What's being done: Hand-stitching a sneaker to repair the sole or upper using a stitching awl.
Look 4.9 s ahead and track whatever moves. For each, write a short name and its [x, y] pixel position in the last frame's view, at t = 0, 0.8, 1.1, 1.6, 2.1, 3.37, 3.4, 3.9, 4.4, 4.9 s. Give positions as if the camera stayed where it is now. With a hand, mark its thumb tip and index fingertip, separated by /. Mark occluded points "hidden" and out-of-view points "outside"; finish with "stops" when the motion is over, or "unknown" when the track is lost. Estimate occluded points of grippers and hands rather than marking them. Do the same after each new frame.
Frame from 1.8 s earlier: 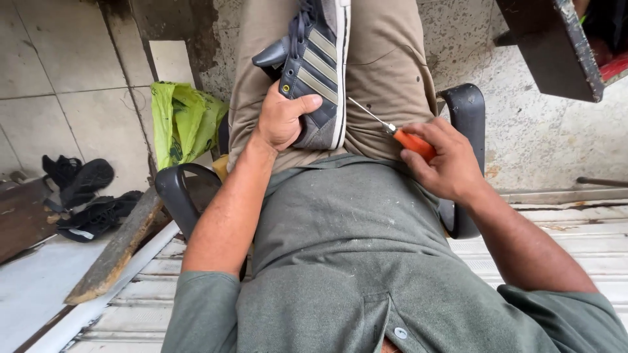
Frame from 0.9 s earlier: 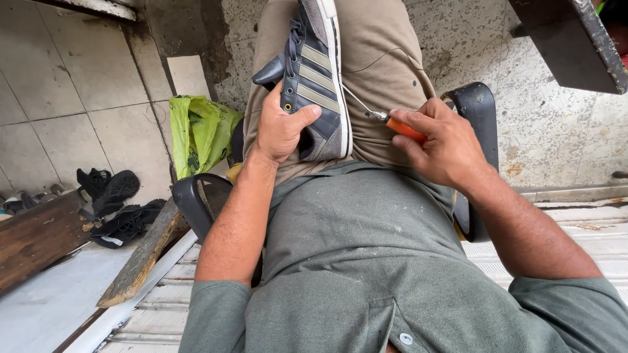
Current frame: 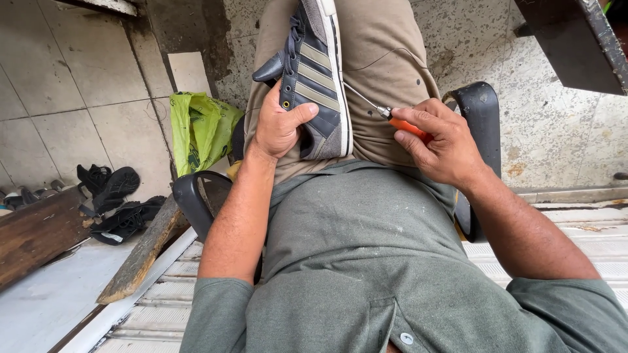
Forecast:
orange-handled stitching awl: [396, 121] [397, 112] [399, 99] [392, 84] [388, 85] [400, 90] [400, 90] [396, 87] stops
left hand: [319, 103]/[306, 84] [320, 103]/[307, 82] [321, 103]/[311, 79] [320, 104]/[321, 78] [315, 105]/[322, 77] [319, 102]/[325, 77] stops
right hand: [397, 131]/[393, 109] [403, 119]/[392, 100] [408, 102]/[390, 84] [410, 92]/[377, 73] [403, 96]/[376, 81] [405, 106]/[374, 86] [406, 106]/[374, 86] [399, 107]/[371, 84] [393, 96]/[370, 79] [380, 87]/[364, 79]

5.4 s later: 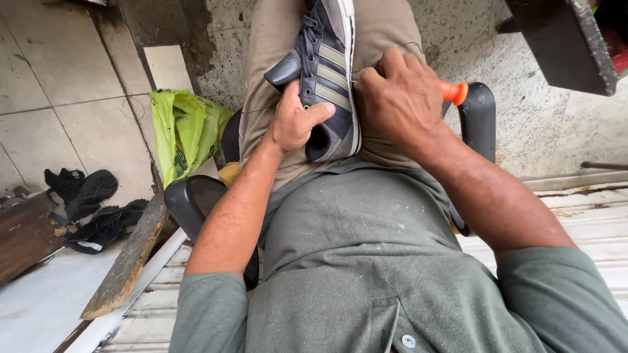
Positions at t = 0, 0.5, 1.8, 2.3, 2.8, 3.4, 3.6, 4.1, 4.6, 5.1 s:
gray striped sneaker: [329, 73] [327, 91] [333, 91] [338, 94] [338, 102] [329, 91] [328, 94] [329, 101] [308, 99] [308, 101]
orange-handled stitching awl: [442, 91] [442, 100] [445, 110] [452, 106] [447, 103] [438, 89] [454, 81] [540, 114] [381, 144] [402, 157]
dark stitching thread: [412, 45] [394, 55] [282, 123] hidden hidden hidden hidden hidden hidden [358, 98]
left hand: [331, 106]/[327, 70] [322, 112]/[328, 96] [252, 136]/[253, 135] [260, 132]/[282, 116] [352, 110]/[354, 99] [353, 121]/[302, 107] [351, 121]/[296, 95] [346, 127]/[312, 93] [330, 129]/[312, 118] [334, 129]/[325, 116]
right hand: [366, 81]/[378, 86] [358, 97]/[378, 103] [364, 101]/[377, 101] [369, 94]/[382, 96] [364, 93]/[380, 96] [356, 93]/[367, 96] [359, 95]/[379, 94] [471, 115]/[440, 104] [370, 156]/[377, 140] [367, 92]/[380, 100]

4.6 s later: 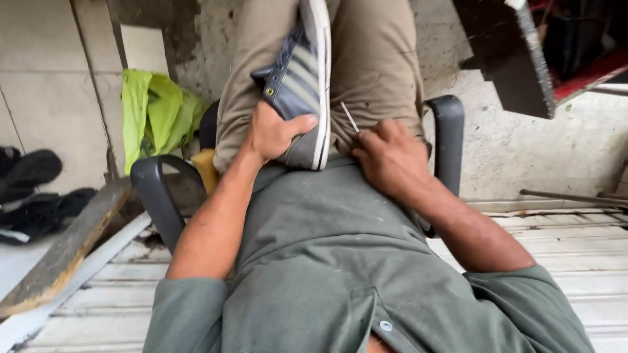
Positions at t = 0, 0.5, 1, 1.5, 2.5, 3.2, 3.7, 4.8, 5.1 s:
gray striped sneaker: [304, 80] [305, 81] [312, 89] [313, 83] [308, 84] [308, 87] [308, 98] [319, 75] [315, 79]
orange-handled stitching awl: [363, 139] [382, 153] [382, 153] [382, 153] [382, 153] hidden hidden [405, 148] [390, 128]
dark stitching thread: hidden [347, 92] [363, 131] [385, 130] [386, 143] [282, 141] [269, 185] [375, 67] [375, 67]
left hand: [320, 116]/[300, 107] [323, 117]/[313, 106] [333, 116]/[322, 104] [330, 115]/[320, 96] [138, 133]/[115, 126] [256, 125]/[263, 151] [243, 232]/[233, 258] [325, 101]/[321, 80] [315, 107]/[312, 88]
right hand: [353, 149]/[361, 135] [356, 87]/[368, 96] [367, 146]/[385, 137] [415, 129]/[451, 144] [540, 68]/[549, 42] [310, 123]/[352, 84] [312, 132]/[344, 107] [405, 156]/[404, 140] [391, 139]/[390, 118]

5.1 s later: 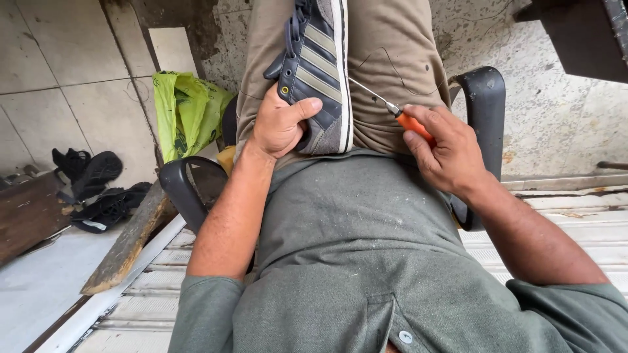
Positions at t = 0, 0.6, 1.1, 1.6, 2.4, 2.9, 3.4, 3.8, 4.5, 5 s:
gray striped sneaker: [318, 71] [316, 68] [315, 69] [317, 66] [321, 64] [324, 66] [329, 59] [329, 57] [328, 57] [343, 70]
orange-handled stitching awl: [404, 119] [404, 122] [401, 119] [406, 98] [405, 88] [400, 93] [410, 86] [410, 88] [404, 80] [470, 87]
left hand: [321, 101]/[315, 81] [320, 100]/[313, 81] [320, 100]/[313, 83] [319, 100]/[320, 86] [322, 97]/[322, 68] [328, 99]/[327, 75] [330, 93]/[326, 57] [332, 91]/[328, 56] [328, 88]/[325, 58] [353, 104]/[350, 102]
right hand: [407, 131]/[404, 106] [405, 133]/[400, 109] [406, 134]/[400, 112] [417, 111]/[404, 95] [417, 106]/[415, 103] [419, 104]/[385, 79] [420, 103]/[382, 77] [417, 107]/[380, 77] [378, 87]/[370, 71] [376, 81]/[393, 83]

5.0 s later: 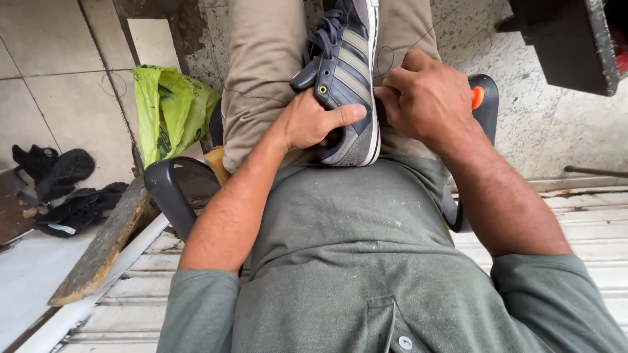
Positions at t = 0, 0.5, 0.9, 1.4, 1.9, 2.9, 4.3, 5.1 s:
gray striped sneaker: [349, 76] [355, 68] [355, 69] [357, 75] [348, 78] [321, 80] [321, 71] [316, 73]
orange-handled stitching awl: [469, 97] [477, 95] [476, 93] [470, 90] [456, 86] [434, 104] [424, 134] [407, 127]
dark stitching thread: [391, 53] [273, 108] hidden hidden hidden hidden [385, 36] [385, 36]
left hand: [360, 111]/[354, 108] [199, 119]/[210, 126] [306, 113]/[317, 109] [396, 93]/[377, 91] [376, 107]/[333, 94] [341, 122]/[310, 93] [332, 103]/[330, 89] [326, 105]/[324, 92]
right hand: [378, 87]/[395, 91] [388, 88]/[401, 85] [390, 87]/[403, 81] [386, 79]/[398, 79] [372, 85]/[383, 82] [420, 122]/[423, 95] [422, 150]/[414, 117] [405, 138]/[397, 108]

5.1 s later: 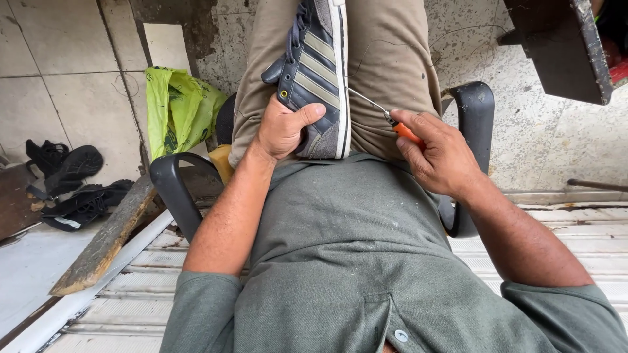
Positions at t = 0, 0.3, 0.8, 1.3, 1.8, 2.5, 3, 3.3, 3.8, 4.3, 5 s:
gray striped sneaker: [316, 74] [317, 74] [323, 75] [327, 73] [329, 70] [331, 58] [340, 60] [339, 57] [342, 51] [335, 56] [328, 56]
orange-handled stitching awl: [400, 127] [402, 122] [403, 96] [399, 96] [395, 91] [445, 109] [447, 110] [446, 106] [449, 103] [447, 104] [440, 90]
dark stitching thread: [385, 42] [385, 42] [385, 42] [385, 42] [385, 42] [405, 28] [278, 82] [287, 86] [399, 29] [410, 21] [424, 19]
left hand: [324, 105]/[323, 92] [327, 105]/[324, 91] [332, 107]/[330, 95] [336, 105]/[333, 97] [344, 101]/[337, 85] [343, 105]/[322, 80] [244, 101]/[249, 104] [197, 105]/[209, 112] [313, 99]/[323, 77] [364, 85]/[360, 81] [357, 116]/[323, 90]
right hand: [398, 138]/[390, 109] [405, 136]/[391, 110] [405, 107]/[387, 89] [414, 116]/[385, 95] [390, 104]/[384, 97] [360, 85]/[373, 88] [369, 85]/[378, 86] [366, 82]/[375, 82] [368, 81]/[379, 82] [368, 79]/[377, 81] [359, 80]/[371, 83]

